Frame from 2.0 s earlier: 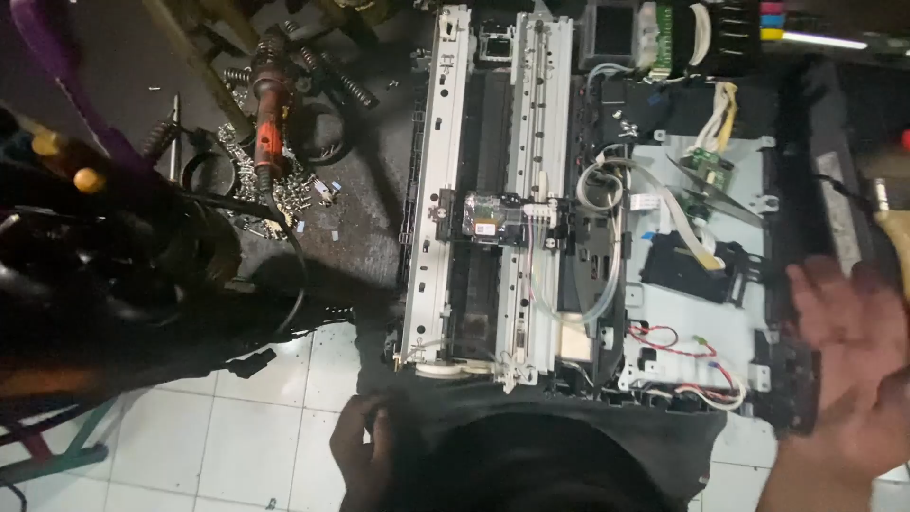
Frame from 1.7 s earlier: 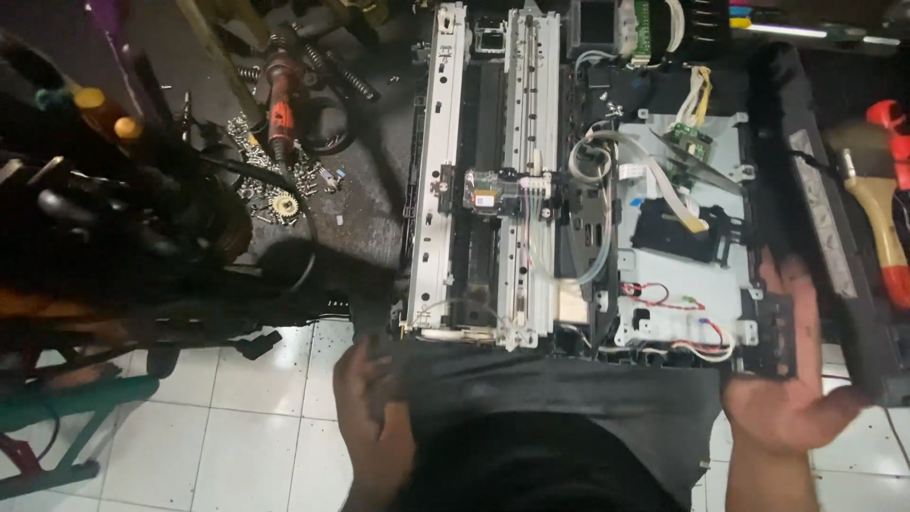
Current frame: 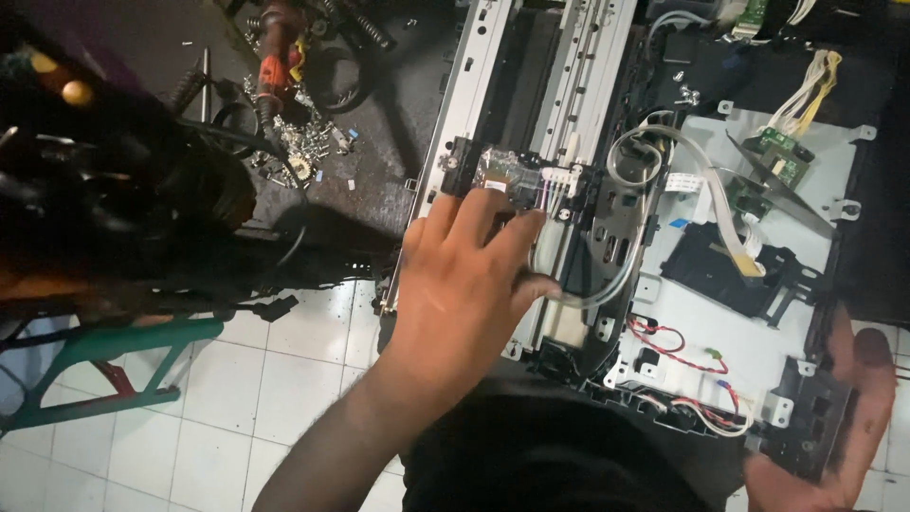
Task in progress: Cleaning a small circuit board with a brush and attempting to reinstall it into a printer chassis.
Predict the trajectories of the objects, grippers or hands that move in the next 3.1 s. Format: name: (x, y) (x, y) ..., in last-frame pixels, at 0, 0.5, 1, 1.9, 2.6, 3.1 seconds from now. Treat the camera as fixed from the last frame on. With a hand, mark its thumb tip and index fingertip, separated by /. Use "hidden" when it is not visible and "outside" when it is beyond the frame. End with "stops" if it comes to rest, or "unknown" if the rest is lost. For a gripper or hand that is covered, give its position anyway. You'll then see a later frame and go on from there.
left hand: (553, 292)/(534, 216) (517, 228)/(574, 172) (574, 238)/(573, 180) (579, 248)/(563, 185) (559, 260)/(553, 193) (564, 262)/(538, 191)
right hand: (737, 384)/(858, 332) (801, 391)/(883, 324) (892, 356)/(849, 301) (832, 128)/(852, 90) (708, 135)/(690, 100) (576, 149)/(564, 143)

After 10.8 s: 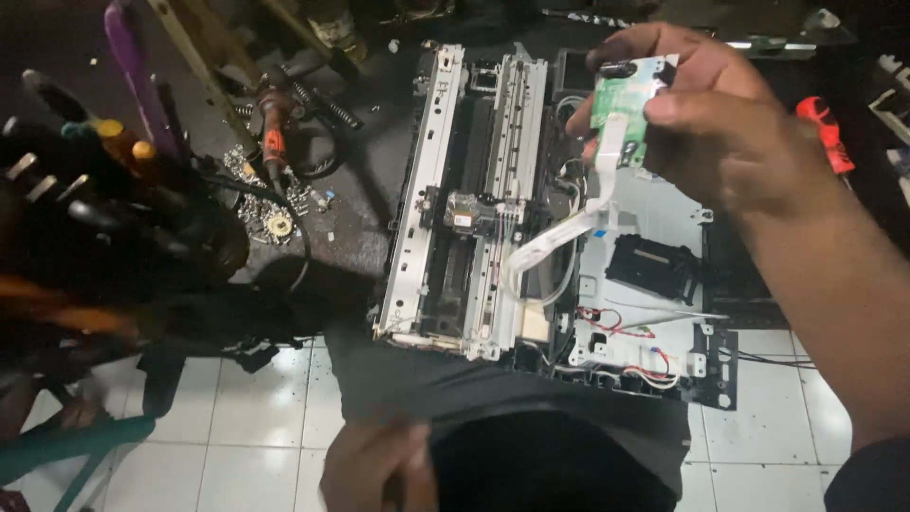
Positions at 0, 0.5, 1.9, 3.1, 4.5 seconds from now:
small green circuit board with ribbon cable: (631, 102) (581, 157) (498, 163) (573, 178) (679, 248)
wide paintbrush with red-tipped wooden handle: hidden (807, 181) (807, 181) (807, 181) (825, 171)
left hand: (419, 446)/(424, 427) (539, 337)/(533, 277) (427, 223)/(449, 217) (545, 265)/(508, 195) (657, 281)/(641, 234)
right hand: (651, 111)/(600, 65) (590, 160)/(574, 117) (501, 190)/(500, 147) (567, 219)/(549, 129) (834, 191)/(853, 164)

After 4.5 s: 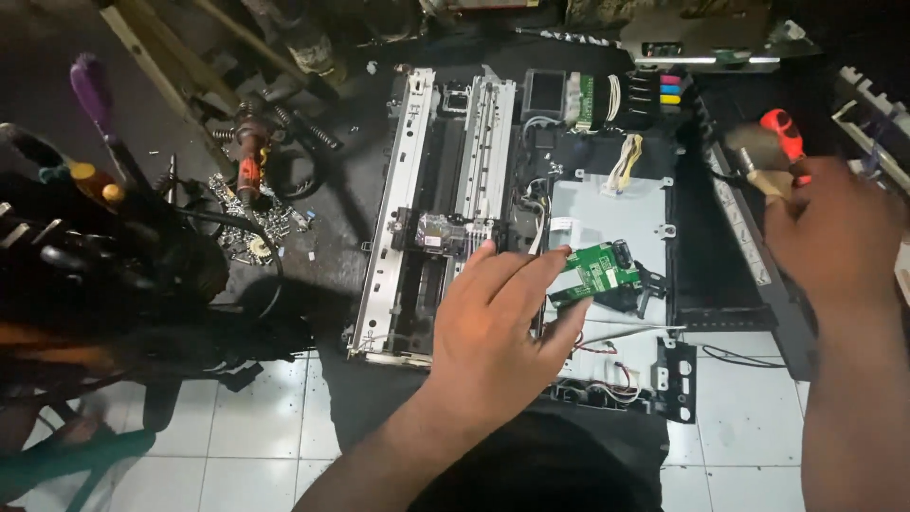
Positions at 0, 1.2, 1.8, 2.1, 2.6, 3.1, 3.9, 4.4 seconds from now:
small green circuit board with ribbon cable: (600, 269) (591, 263) (597, 254) (585, 252) (582, 260) (598, 260) (617, 262) (599, 256)
wide paintbrush with red-tipped wooden handle: (773, 182) (710, 340) (674, 361) (673, 368) (633, 345) (723, 342) (627, 366) (723, 339)
left hand: (584, 300)/(563, 257) (581, 292)/(562, 270) (558, 282)/(563, 267) (518, 309)/(550, 262) (572, 268)/(565, 269) (585, 277)/(565, 266) (580, 264)/(574, 276) (594, 276)/(571, 263)
right hand: (782, 201)/(799, 175) (707, 407)/(686, 369) (663, 391)/(651, 381) (655, 407)/(651, 387) (619, 404)/(619, 393) (735, 392)/(725, 360) (631, 404)/(611, 387) (722, 390)/(730, 352)

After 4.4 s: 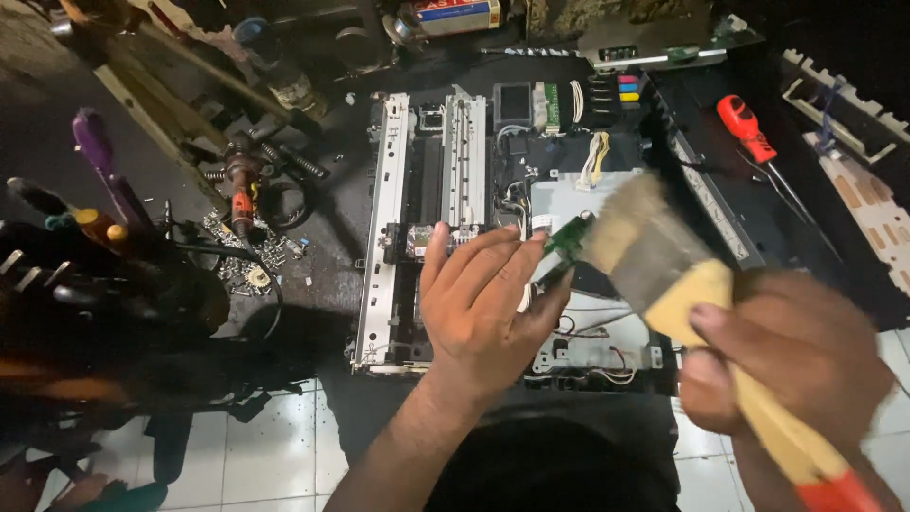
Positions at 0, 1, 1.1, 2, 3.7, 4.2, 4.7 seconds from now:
small green circuit board with ribbon cable: (569, 239) (562, 232) (557, 231) (498, 235) (514, 233) (499, 253) (482, 251)
wide paintbrush with red-tipped wooden handle: (692, 302) (825, 265) (831, 263) (643, 286) (683, 318) (705, 299) (656, 299)
left hand: (568, 259)/(544, 248) (571, 264)/(525, 235) (569, 266)/(520, 233) (521, 288)/(503, 315) (505, 286)/(533, 261) (504, 319)/(524, 295) (473, 315)/(512, 274)

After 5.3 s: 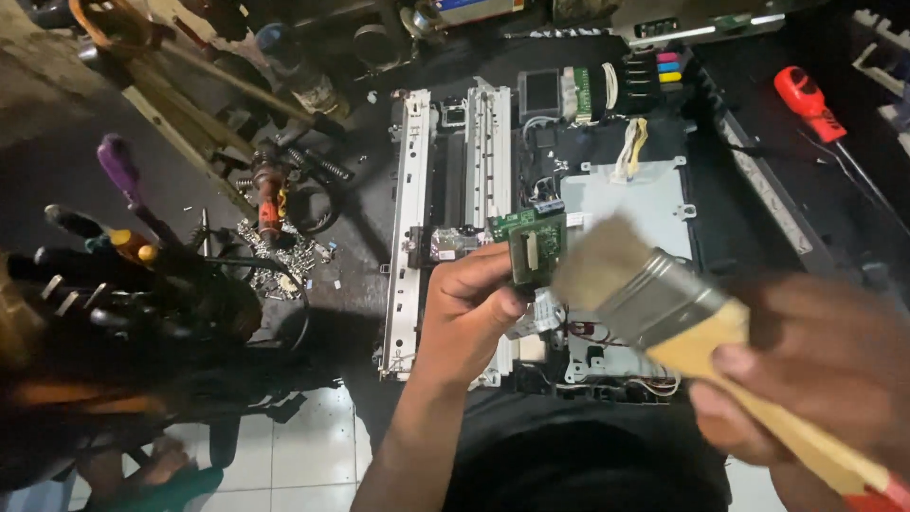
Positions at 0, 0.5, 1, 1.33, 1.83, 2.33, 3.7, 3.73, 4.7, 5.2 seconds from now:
small green circuit board with ribbon cable: (532, 242) (530, 239) (545, 232) (544, 229) (554, 235) (560, 228) (558, 237) (563, 236) (577, 254) (551, 279)
wide paintbrush with red-tipped wooden handle: (702, 341) (672, 308) (680, 347) (673, 345) (691, 309) (746, 304) (697, 273) (716, 267) (754, 224) (785, 281)
left hand: (518, 300)/(553, 261) (538, 293)/(550, 265) (541, 284)/(560, 253) (541, 279)/(558, 245) (566, 281)/(571, 264) (556, 264)/(565, 232) (547, 273)/(574, 248) (548, 270)/(576, 248) (561, 289)/(587, 278) (542, 317)/(534, 271)
right hand: (691, 385)/(704, 346) (671, 360)/(689, 316) (671, 372)/(681, 343) (678, 370)/(678, 334) (715, 355)/(718, 302) (748, 355)/(746, 311) (720, 321)/(732, 253) (733, 316)/(749, 252) (781, 234)/(748, 244) (820, 326)/(809, 273)

